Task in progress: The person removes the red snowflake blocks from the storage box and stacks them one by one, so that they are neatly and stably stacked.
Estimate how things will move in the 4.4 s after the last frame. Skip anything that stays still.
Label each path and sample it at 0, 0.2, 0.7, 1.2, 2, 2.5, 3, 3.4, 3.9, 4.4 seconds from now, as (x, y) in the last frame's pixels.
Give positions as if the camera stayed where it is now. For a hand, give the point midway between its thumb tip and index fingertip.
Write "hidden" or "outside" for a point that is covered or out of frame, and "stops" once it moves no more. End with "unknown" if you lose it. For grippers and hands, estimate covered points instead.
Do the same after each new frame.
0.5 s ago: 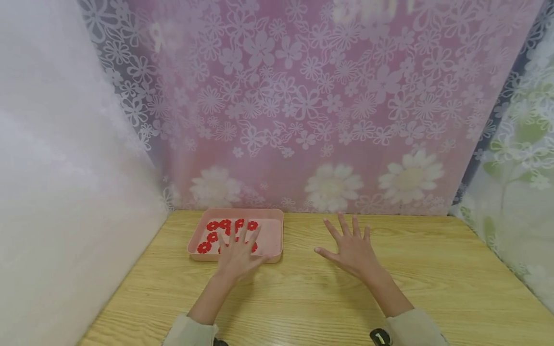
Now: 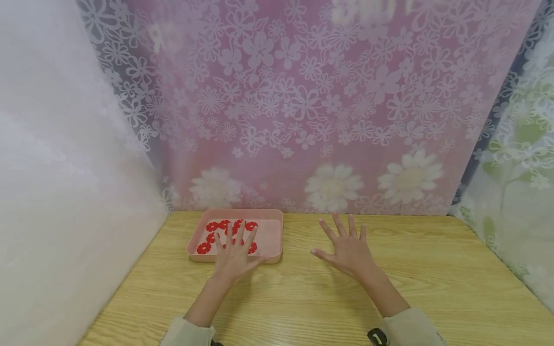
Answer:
pink plastic tray: (237, 235) (237, 235) (237, 235) (237, 235) (237, 235) (238, 236) (241, 239) (245, 242) (249, 246) (254, 250)
left hand: (267, 242) (264, 242) (239, 238) (213, 237) (207, 239) (208, 241) unknown
right hand: (322, 236) (319, 236) (297, 241) (286, 244) (280, 242) (280, 243) (285, 247) (288, 251) (293, 255) (300, 259)

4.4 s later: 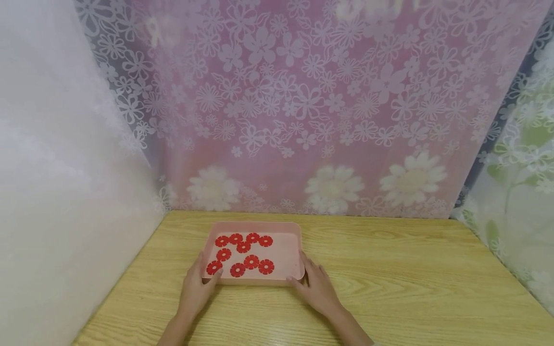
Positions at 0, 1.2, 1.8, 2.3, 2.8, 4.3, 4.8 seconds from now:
pink plastic tray: (253, 252) (264, 263) stops
left hand: (218, 260) (228, 270) stops
right hand: (299, 262) (314, 275) unknown

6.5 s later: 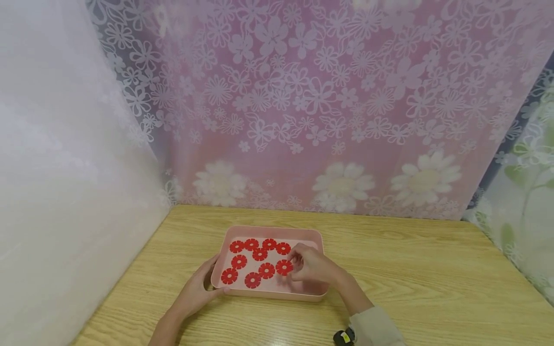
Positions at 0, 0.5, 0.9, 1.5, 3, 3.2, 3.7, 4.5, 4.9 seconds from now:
red snowflake block: (284, 267) (299, 260) (319, 254) (342, 256) (348, 265) stops
right hand: (296, 269) (311, 262) (330, 257) (352, 260) (357, 268) (358, 267) (358, 267) (358, 267) (359, 262)

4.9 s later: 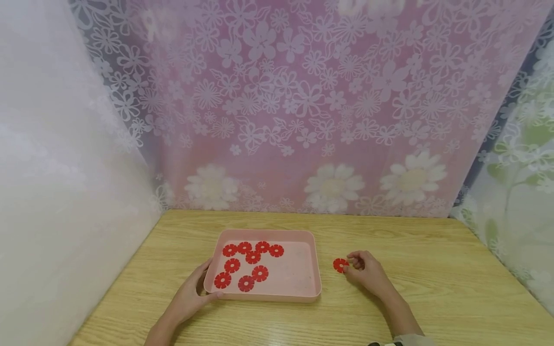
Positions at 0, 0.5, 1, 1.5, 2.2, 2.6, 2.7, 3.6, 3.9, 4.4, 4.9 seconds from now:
red snowflake block: (276, 251) (276, 251) (276, 251) (276, 251) (276, 251) (276, 250) (277, 251) (274, 247) (272, 244) (278, 241) (299, 242)
right hand: (351, 262) (324, 250) (287, 242) (284, 244) (286, 249) (286, 251) (286, 250) (284, 249) (282, 246) (288, 242) (309, 245)

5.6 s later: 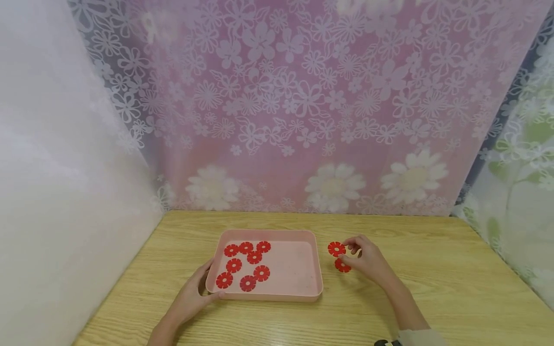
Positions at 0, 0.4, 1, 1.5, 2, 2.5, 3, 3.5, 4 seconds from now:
red snowflake block: (337, 249) (343, 254) (344, 260) stops
right hand: (346, 251) (353, 256) (355, 263) (353, 264) (352, 264) (351, 264) (351, 264) (356, 258) (353, 251)

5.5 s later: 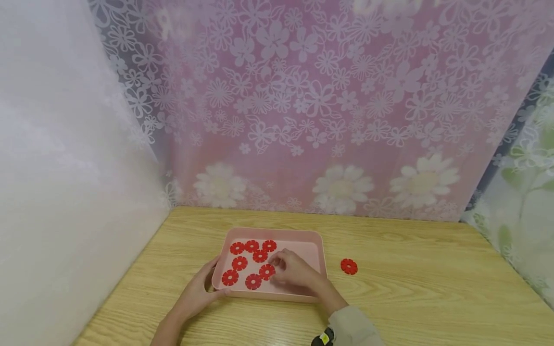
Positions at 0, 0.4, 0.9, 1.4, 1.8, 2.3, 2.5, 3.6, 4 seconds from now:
red snowflake block: (267, 272) (267, 272) (267, 272) (267, 267) (272, 263) (294, 255) (305, 251) (342, 250) (347, 254)
right hand: (275, 271) (274, 272) (275, 273) (276, 268) (280, 264) (303, 256) (313, 253) (350, 253) (354, 256)

